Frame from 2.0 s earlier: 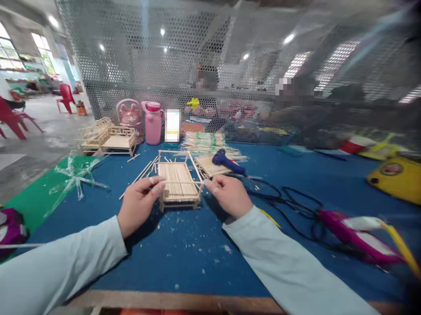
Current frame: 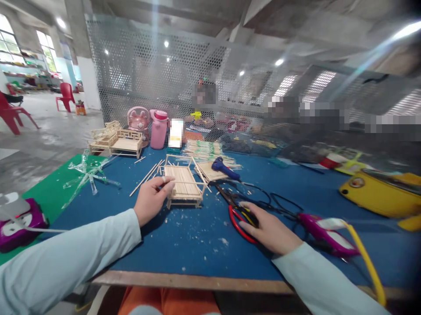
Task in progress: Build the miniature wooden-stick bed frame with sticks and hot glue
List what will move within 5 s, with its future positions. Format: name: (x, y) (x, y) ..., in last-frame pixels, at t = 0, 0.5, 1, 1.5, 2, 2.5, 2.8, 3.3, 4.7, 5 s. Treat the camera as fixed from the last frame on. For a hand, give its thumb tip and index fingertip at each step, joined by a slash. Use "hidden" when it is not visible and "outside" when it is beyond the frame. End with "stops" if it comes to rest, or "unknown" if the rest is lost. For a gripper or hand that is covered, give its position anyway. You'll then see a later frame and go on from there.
short wooden stick: (187, 183) (187, 181) (188, 183) (185, 177) (200, 224) (184, 201) (187, 202) (194, 219) (193, 208) (191, 206)
blue-handled pliers: (236, 203) (240, 202) (250, 205) (268, 210) (263, 211) (229, 208) (217, 211) (219, 207) (216, 215) (209, 216)
left hand: (203, 183)/(206, 182) (202, 184)/(205, 181) (202, 184)/(205, 181) (199, 180)/(201, 179) (224, 206)/(211, 214) (221, 200)/(215, 209) (222, 204)/(218, 206) (214, 228)/(226, 216) (225, 209)/(227, 213) (224, 207)/(218, 221)
right hand: (270, 219)/(265, 205) (271, 209)/(270, 204) unknown

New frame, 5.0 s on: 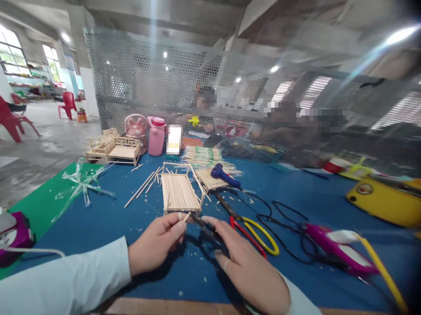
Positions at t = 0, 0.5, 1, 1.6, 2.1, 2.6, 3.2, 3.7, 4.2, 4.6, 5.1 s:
short wooden stick: (185, 219) (186, 222) (186, 221) (188, 228) (192, 229) (188, 221) (196, 242) (186, 194) (186, 193) (187, 189) (188, 189)
blue-handled pliers: (206, 228) (203, 229) (203, 228) (208, 236) (209, 240) (235, 222) (239, 206) hidden hidden hidden hidden
left hand: (221, 219)/(215, 235) (221, 221)/(214, 238) (219, 223)/(211, 242) (221, 230)/(219, 249) (226, 233)/(219, 252) (220, 221)/(225, 230) (219, 243)/(231, 234) (205, 196)/(208, 180) (197, 192)/(200, 191) stops
right hand: (248, 249)/(229, 218) (251, 251)/(226, 214) (245, 245)/(228, 213) (249, 250)/(229, 227) (251, 269)/(243, 268) (277, 248)/(252, 220) (268, 208)/(272, 199) (233, 196)/(226, 195) (229, 194)/(224, 193) (230, 198)/(228, 184) (230, 200)/(228, 190)

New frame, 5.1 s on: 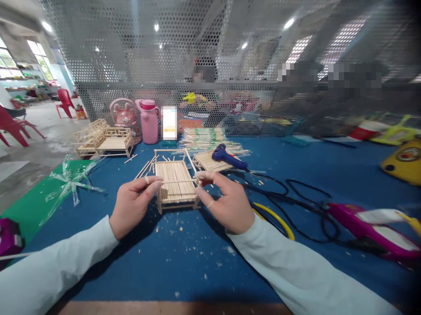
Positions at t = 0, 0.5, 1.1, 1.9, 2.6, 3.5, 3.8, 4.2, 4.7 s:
short wooden stick: (179, 181) (192, 236) (193, 234) (183, 217) (186, 222) (184, 213) (187, 222) (184, 222) (181, 209)
scissors with red and yellow handles: (261, 211) (241, 208) (238, 206) (220, 240) (205, 247) (218, 246) (218, 250) (217, 254) (224, 254)
left hand: (189, 182)/(193, 182) (215, 247)/(215, 247) (219, 233)/(227, 220) (223, 224)/(225, 224) (222, 229)/(227, 234) (217, 222)/(228, 224) (211, 224)/(227, 227) (212, 221)/(228, 227) (214, 220)/(224, 226)
right hand: (227, 188)/(225, 178) (281, 212)/(279, 202) (284, 212)/(278, 203) (243, 250)/(242, 221) (220, 252)/(225, 219) (230, 263)/(235, 220) (233, 270)/(238, 222) (231, 267)/(239, 223) (243, 259)/(242, 233)

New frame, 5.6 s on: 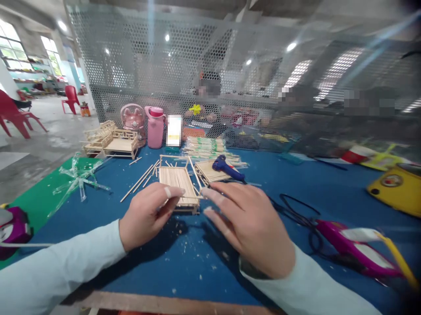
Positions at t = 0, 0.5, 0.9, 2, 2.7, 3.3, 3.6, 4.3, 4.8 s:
short wooden stick: (187, 197) (181, 190) (182, 188) (183, 188) (184, 188) (185, 187) stops
scissors with red and yellow handles: (251, 235) (264, 226) stops
left hand: (205, 201)/(213, 198) (185, 186)/(192, 179) (194, 187)/(198, 185) (194, 189)/(199, 189) (194, 187)/(200, 185) (197, 190)/(201, 187) (201, 195)/(200, 182) (200, 190)/(200, 189) (200, 191)/(201, 189)
right hand: (241, 208)/(236, 195) (228, 190)/(226, 189) (227, 190)/(224, 188) (228, 191)/(223, 188) (225, 194)/(228, 177) (230, 188)/(223, 184) (229, 188)/(224, 187) (235, 196)/(230, 181) (231, 192)/(227, 188)

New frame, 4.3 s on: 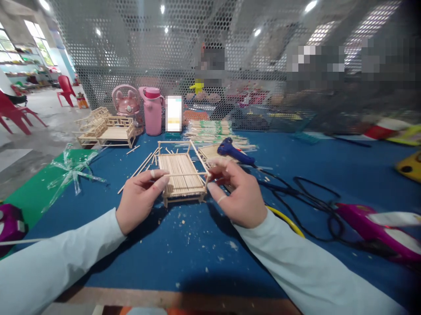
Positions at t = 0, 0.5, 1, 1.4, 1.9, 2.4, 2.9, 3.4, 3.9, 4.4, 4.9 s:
right hand: (240, 183)/(234, 167) (235, 178)/(231, 175) (234, 176)/(229, 175) (234, 175)/(230, 174) (238, 183)/(232, 168) (232, 177)/(228, 178) (235, 175)/(234, 177) stops

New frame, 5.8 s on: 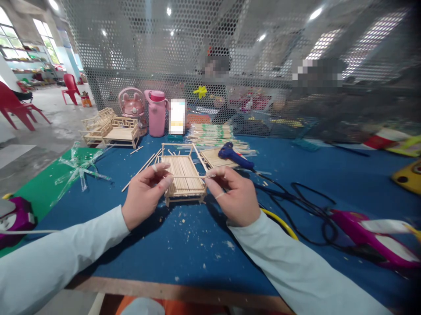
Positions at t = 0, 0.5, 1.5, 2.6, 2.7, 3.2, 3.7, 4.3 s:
short wooden stick: (188, 177) (187, 177) (162, 181) (155, 177) (155, 175) (151, 169) (163, 182) (165, 181)
blue hot glue gun: (234, 157) (234, 157) hidden (221, 156) (227, 152) (238, 154) (229, 170) (225, 173)
left hand: (202, 179)/(201, 169) (200, 178)/(199, 173) (193, 166)/(194, 169) (194, 170)/(194, 180) (194, 170)/(193, 181) (195, 172)/(194, 180) (205, 183)/(201, 191) (206, 182)/(200, 190)

